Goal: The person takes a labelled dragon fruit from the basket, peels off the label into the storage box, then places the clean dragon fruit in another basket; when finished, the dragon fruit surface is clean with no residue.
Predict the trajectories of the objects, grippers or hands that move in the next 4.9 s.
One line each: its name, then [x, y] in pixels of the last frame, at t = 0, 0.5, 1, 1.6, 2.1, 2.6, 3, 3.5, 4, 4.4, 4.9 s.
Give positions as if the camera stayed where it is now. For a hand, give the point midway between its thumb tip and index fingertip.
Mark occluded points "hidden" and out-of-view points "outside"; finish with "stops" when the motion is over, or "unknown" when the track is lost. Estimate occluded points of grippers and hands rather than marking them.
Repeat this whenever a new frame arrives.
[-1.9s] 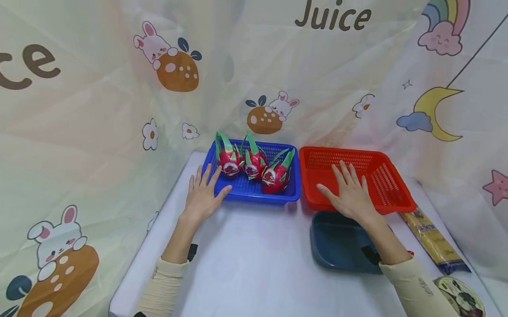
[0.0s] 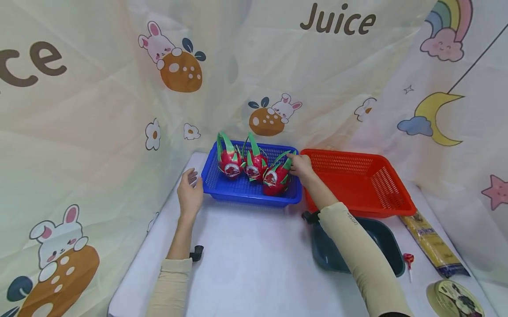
red dragon fruit with green leaves: [277, 179] [274, 180] [276, 180] [272, 173] [274, 191] [271, 210] [267, 223] [265, 229] stops
round red and white sticker label: [270, 178] [266, 180] [267, 184] [263, 178] [268, 200] [266, 218] [263, 231] [262, 238] stops
left hand: [197, 173] [197, 177] [195, 176] [195, 177] [195, 178] [196, 178] [197, 178] [198, 179] [195, 189] [220, 196] [252, 205]
right hand: [292, 155] [291, 160] [286, 156] [288, 143] [290, 160] [288, 179] [282, 194] [279, 202] [289, 204] [283, 216] [276, 229]

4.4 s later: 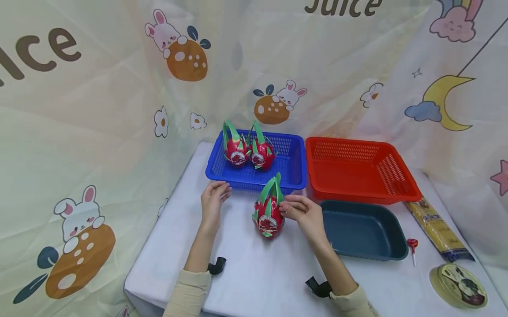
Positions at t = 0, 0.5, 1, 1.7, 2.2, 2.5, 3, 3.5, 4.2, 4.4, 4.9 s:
red dragon fruit with green leaves: [269, 215] [270, 215] [270, 216] [267, 217] [265, 221] [265, 222] [263, 226] stops
round red and white sticker label: [268, 225] [268, 225] [268, 225] [270, 226] [270, 229] [271, 229] [278, 221] [296, 213] [324, 210] [327, 208] [332, 214]
left hand: [226, 183] [257, 193] [261, 192] [258, 194] [259, 195] stops
right hand: [288, 202] [280, 215] [277, 219] [279, 217] [280, 222] [282, 223] [287, 216] [308, 205] [336, 200] [340, 200] [342, 206]

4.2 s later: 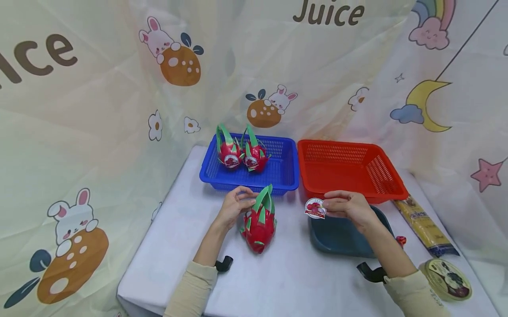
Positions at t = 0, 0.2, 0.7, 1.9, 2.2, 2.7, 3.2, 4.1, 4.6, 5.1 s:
red dragon fruit with green leaves: [260, 227] [260, 228] [261, 227] [260, 225] [260, 225] [260, 225] [262, 227] [312, 191] [327, 165] [320, 156]
round red and white sticker label: [315, 209] [318, 207] [324, 214] [320, 222] stops
left hand: [255, 198] [255, 198] [255, 198] [255, 197] [254, 197] [254, 197] [252, 196] [271, 191] [297, 193] [304, 190]
right hand: [327, 199] [330, 199] [333, 205] [323, 203] [297, 198] [273, 204] [271, 205] [320, 164] [339, 139] [331, 134]

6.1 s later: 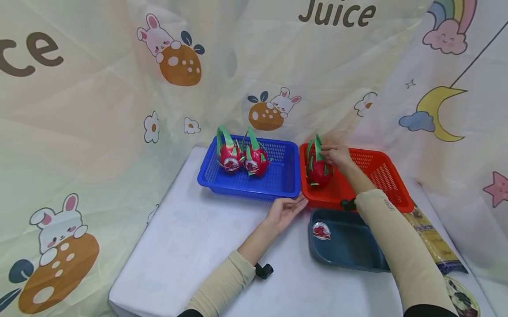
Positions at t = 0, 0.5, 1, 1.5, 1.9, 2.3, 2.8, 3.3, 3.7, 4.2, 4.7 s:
red dragon fruit with green leaves: [256, 159] [256, 159] [256, 159] [256, 159] [254, 160] [256, 164] [265, 160] [275, 167] [277, 194] [271, 218] [268, 229]
round red and white sticker label: [252, 166] [252, 166] [252, 166] [252, 166] [250, 166] [249, 168] [259, 165] [269, 174] [272, 202] [267, 225] [267, 237]
left hand: [300, 197] [289, 201] [261, 200] [240, 194] [235, 193] [235, 192] [235, 192] [238, 192] stops
right hand: [324, 148] [324, 142] [294, 133] [263, 137] [256, 139] [260, 142] [275, 134] [290, 140] [292, 166] [286, 191] [281, 204]

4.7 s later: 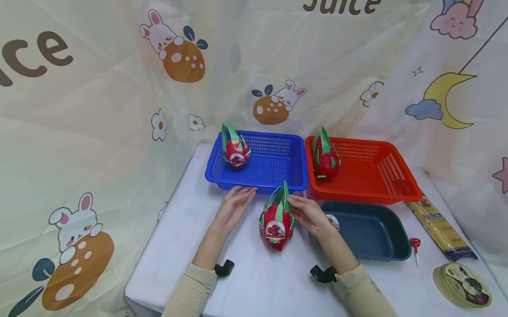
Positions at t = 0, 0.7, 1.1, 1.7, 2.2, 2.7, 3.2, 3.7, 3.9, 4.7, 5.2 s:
round red and white sticker label: [275, 232] [275, 233] [275, 233] [277, 234] [275, 234] [277, 233] [278, 234] [280, 232] [289, 226] [330, 209] [339, 213]
left hand: [248, 189] [259, 194] [269, 197] [268, 200] stops
right hand: [288, 199] [300, 204] [289, 221] [288, 226] [286, 227] [288, 225] [289, 225] [290, 223] [300, 218] [343, 201] [349, 207]

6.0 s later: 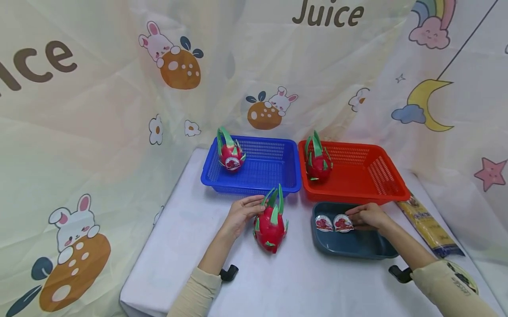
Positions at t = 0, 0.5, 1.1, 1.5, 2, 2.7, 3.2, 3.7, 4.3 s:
red dragon fruit with green leaves: [270, 227] [270, 227] [270, 227] [270, 227] [269, 227] [271, 226] [293, 204] [331, 165] [349, 161]
left hand: [265, 202] [265, 202] [264, 202] [263, 202] [263, 202] [262, 199] [268, 193] [291, 194] [304, 192]
right hand: [355, 217] [358, 216] [355, 213] [329, 200] [289, 201] [281, 203] [306, 178] [351, 140] [360, 136]

